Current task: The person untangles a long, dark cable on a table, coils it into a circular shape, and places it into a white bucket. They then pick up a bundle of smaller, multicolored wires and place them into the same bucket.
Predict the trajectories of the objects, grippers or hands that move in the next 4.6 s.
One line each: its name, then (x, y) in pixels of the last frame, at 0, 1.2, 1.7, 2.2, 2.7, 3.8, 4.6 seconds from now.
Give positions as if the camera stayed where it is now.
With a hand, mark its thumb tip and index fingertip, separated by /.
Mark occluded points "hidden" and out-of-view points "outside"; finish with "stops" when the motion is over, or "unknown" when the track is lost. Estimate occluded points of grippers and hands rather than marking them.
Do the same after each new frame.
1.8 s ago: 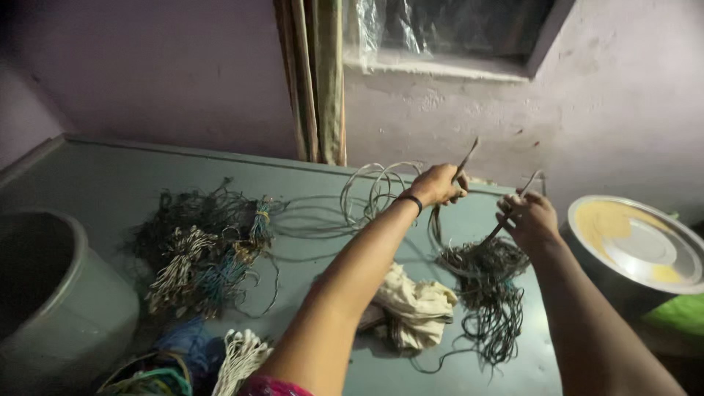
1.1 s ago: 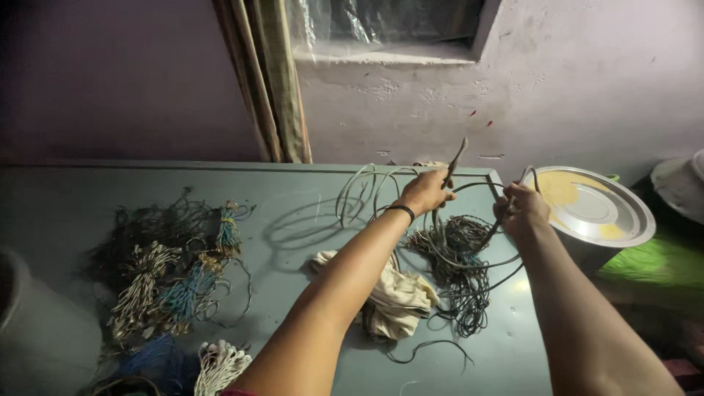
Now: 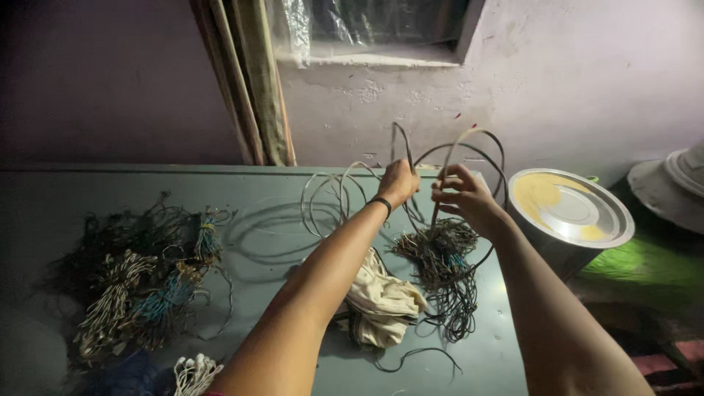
long dark grey cable: (420, 192) (374, 169) (366, 181) (352, 198) (352, 201) (367, 177) (353, 205)
left hand: (417, 169)/(410, 175) (362, 103)/(368, 104) (361, 139)/(362, 145) (310, 202)/(305, 198) (344, 154)/(332, 137) (405, 196)/(403, 202) (360, 113)/(349, 122)
right hand: (440, 195)/(441, 178) (447, 175)/(466, 163) (413, 155)/(415, 157) (371, 183)/(370, 181) (355, 192)/(349, 181) (376, 128)/(372, 133) (400, 169)/(421, 147)

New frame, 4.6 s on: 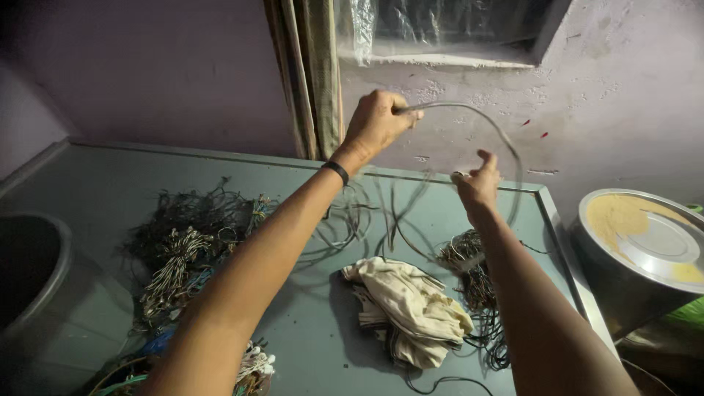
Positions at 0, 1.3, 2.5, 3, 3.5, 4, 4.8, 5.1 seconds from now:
long dark grey cable: (401, 209) (408, 212) (404, 195) (398, 179) (421, 192) (426, 199) (433, 208) (432, 209)
left hand: (420, 115)/(407, 123) (409, 172)/(402, 162) (372, 48)/(379, 68) (408, 18)/(406, 53) (443, 34)/(434, 74) (391, 61)/(393, 86) (408, 94)/(420, 113) (430, 120)/(439, 132)
right hand: (453, 176)/(479, 154) (452, 160)/(455, 161) (481, 199)/(475, 206) (450, 191)/(456, 193) (487, 195)/(506, 194) (493, 182)/(487, 187) (512, 180)/(509, 179) (535, 191)/(530, 187)

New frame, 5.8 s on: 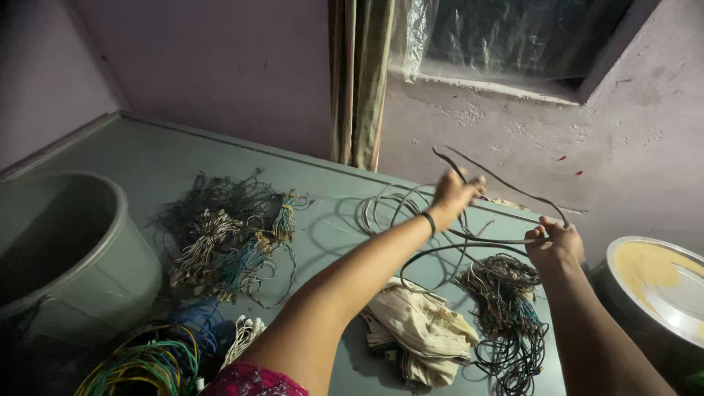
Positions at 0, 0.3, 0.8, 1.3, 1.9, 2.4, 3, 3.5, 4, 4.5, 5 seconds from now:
long dark grey cable: (456, 233) (454, 215) (454, 232) (460, 230) (448, 228) (453, 219) (449, 219) (454, 220) (462, 225) (460, 228) (446, 217)
left hand: (487, 176)/(477, 180) (490, 194)/(487, 199) (473, 187)/(473, 209) (478, 185)/(476, 201) (477, 190)/(472, 203) (477, 198)/(483, 198) (456, 165)/(468, 168) (486, 193)/(490, 201) (486, 215)/(471, 203) (467, 212)/(463, 207) (466, 183)/(467, 194)
right hand: (557, 228)/(554, 224) (546, 226)/(545, 225) (537, 226)/(531, 223) (526, 229)/(523, 226) (504, 211)/(502, 211) (514, 214)/(515, 217) (501, 213)/(505, 209) (507, 206)/(509, 208) (513, 208)/(518, 205) (509, 202)/(511, 198) (467, 179)/(465, 170)

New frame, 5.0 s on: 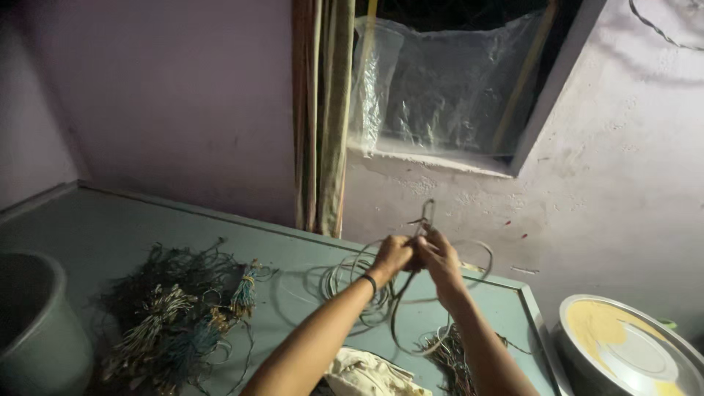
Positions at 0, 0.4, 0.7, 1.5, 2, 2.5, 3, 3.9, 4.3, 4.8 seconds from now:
long dark grey cable: (405, 275) (394, 273) (390, 272) (379, 279) (384, 272) (404, 249) (420, 260) (396, 258) (402, 268) (409, 274)
left hand: (419, 242)/(422, 252) (407, 233)/(412, 245) (397, 227)/(404, 240) (392, 205)/(387, 229) (431, 202)/(433, 221) (411, 190)/(416, 197) (366, 237)/(365, 235) (325, 220)/(322, 220) (345, 225)/(340, 226) (329, 215)/(323, 218)
right hand: (420, 239)/(418, 231) (410, 241)/(412, 225) (415, 257)/(418, 268) (464, 340)/(462, 337) (428, 313)/(432, 292) (385, 272)/(386, 267) (460, 212)/(438, 231) (485, 223)/(473, 248) (464, 239)/(465, 251) (486, 254)/(492, 261)

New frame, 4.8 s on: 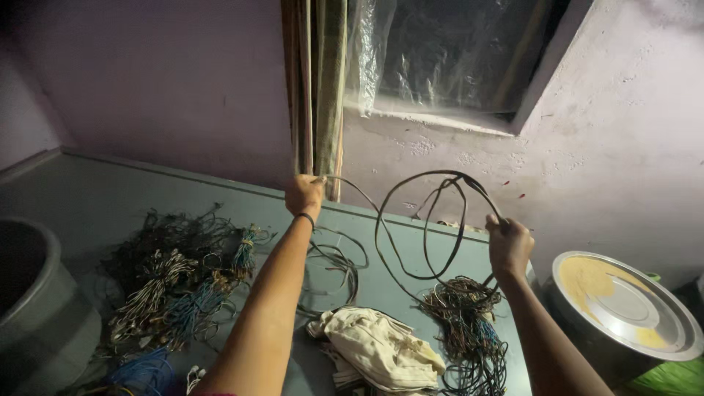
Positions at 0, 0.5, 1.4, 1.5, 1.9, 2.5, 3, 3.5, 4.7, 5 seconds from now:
long dark grey cable: (407, 236) (407, 232) (408, 219) (408, 218) (404, 214) (414, 220) (423, 227) (423, 229) (431, 231) (430, 234)
left hand: (326, 177)/(319, 181) (351, 186)/(347, 184) (388, 158)/(397, 172) (396, 155)/(402, 168) (406, 158)/(411, 161) (438, 182)/(435, 186) (388, 218)/(376, 207) (352, 243)/(348, 244) (358, 254)/(355, 258) (336, 221)/(334, 226)
right hand: (486, 216)/(492, 223) (481, 205)/(471, 211) (427, 207)/(431, 198) (409, 214)/(415, 198) (395, 219)/(404, 228) (414, 212)/(414, 226) (431, 209)/(437, 227) (436, 205)/(439, 222) (445, 204)/(446, 220) (464, 208)/(464, 225)

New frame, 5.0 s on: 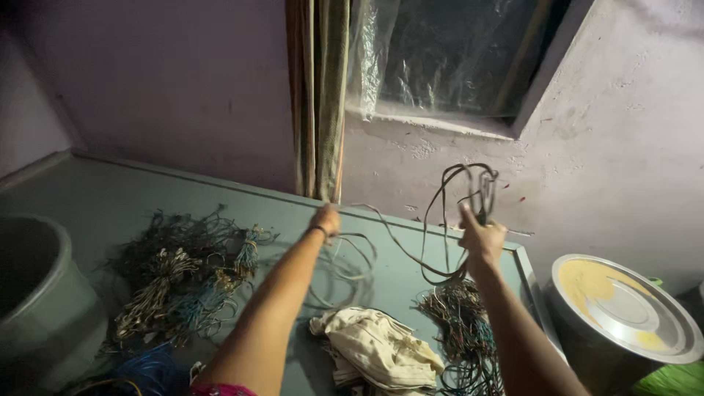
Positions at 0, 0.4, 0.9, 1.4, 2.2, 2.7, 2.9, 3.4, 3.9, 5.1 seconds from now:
long dark grey cable: (431, 233) (445, 244) (418, 222) (416, 223) (457, 255) (435, 248) (435, 256) (417, 260) (404, 266) (432, 264)
cream cloth: (377, 349) (377, 349) (377, 349) (377, 349) (377, 349) (377, 349) (377, 349) (377, 349) (377, 349) (392, 287)
left hand: (338, 221)/(336, 226) (306, 204)/(301, 208) (357, 193)/(359, 198) (388, 191)/(391, 196) (288, 190)/(289, 194) (320, 198)/(322, 198) (314, 202)/(315, 203) (324, 199)/(325, 199) (355, 205)/(354, 207) (391, 215)/(390, 221)
right hand: (465, 207)/(465, 224) (498, 214)/(496, 232) (435, 214)/(435, 225) (427, 217)/(427, 227) (538, 232)/(533, 244) (478, 231)/(481, 242) (495, 238)/(494, 248) (478, 268)/(481, 274) (438, 292)/(453, 266) (398, 253)/(407, 245)

